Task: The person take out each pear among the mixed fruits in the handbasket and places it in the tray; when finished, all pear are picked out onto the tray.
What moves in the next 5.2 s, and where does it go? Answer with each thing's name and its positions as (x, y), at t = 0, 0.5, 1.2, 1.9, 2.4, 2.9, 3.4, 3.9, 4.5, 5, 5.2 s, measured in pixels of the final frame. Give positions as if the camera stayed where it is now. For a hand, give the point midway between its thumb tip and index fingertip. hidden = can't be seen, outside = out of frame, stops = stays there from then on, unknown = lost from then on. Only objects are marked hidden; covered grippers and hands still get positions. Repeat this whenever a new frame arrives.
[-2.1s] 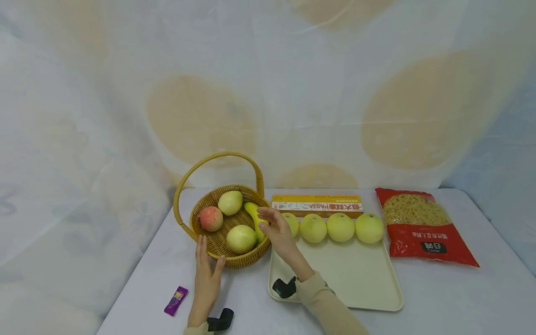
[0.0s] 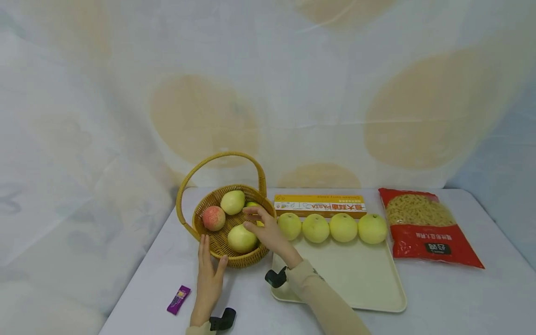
pale yellow pear: (242, 239) (242, 239) (239, 240) (235, 243) (235, 243) (234, 227) (243, 228) (256, 225) (282, 228) (289, 227) (291, 227)
right hand: (244, 217) (230, 222) (229, 230) (227, 245) (228, 245) (229, 222) (239, 221) (255, 219) (283, 221) (292, 220) (293, 219)

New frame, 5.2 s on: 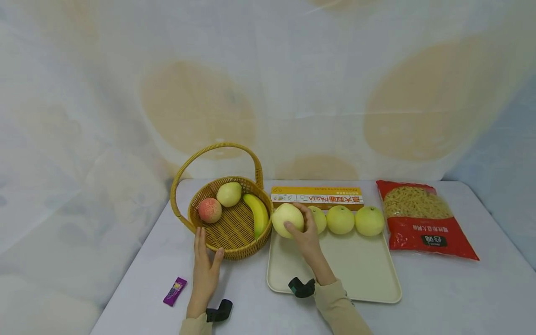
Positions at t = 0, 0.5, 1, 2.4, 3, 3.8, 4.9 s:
pale yellow pear: (287, 221) (289, 220) (289, 222) (284, 245) stops
right hand: (290, 213) (292, 212) (292, 215) (288, 228) (296, 219) (285, 214) (252, 191)

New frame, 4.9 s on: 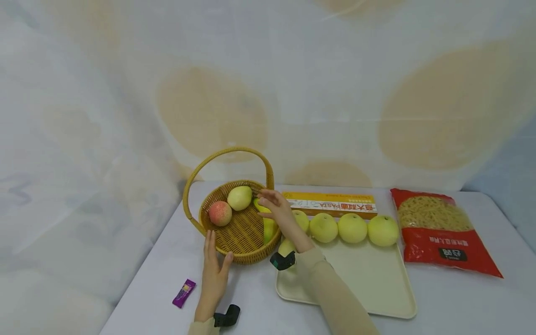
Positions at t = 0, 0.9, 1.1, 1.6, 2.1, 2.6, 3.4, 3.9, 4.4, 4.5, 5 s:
pale yellow pear: (240, 198) (240, 198) (240, 198) (240, 198) (240, 198) (239, 200) (246, 208) (261, 203) (292, 207) (303, 207) (328, 222)
right hand: (263, 195) (258, 186) (256, 186) (251, 183) (245, 182) (243, 185) (240, 193) (254, 188) (288, 189) (299, 190) (328, 202)

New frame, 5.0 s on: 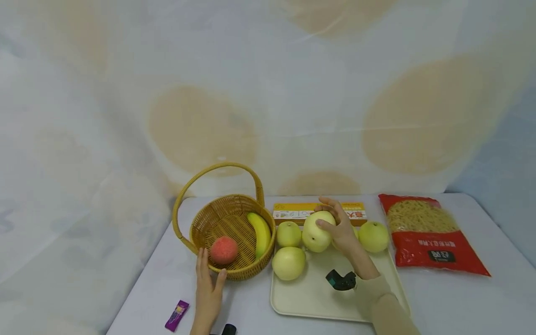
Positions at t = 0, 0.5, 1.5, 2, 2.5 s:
pale yellow pear: (319, 230) (333, 240) (325, 248) (320, 253) (312, 259)
right hand: (318, 211) (328, 225) (316, 236) (309, 248) (298, 262)

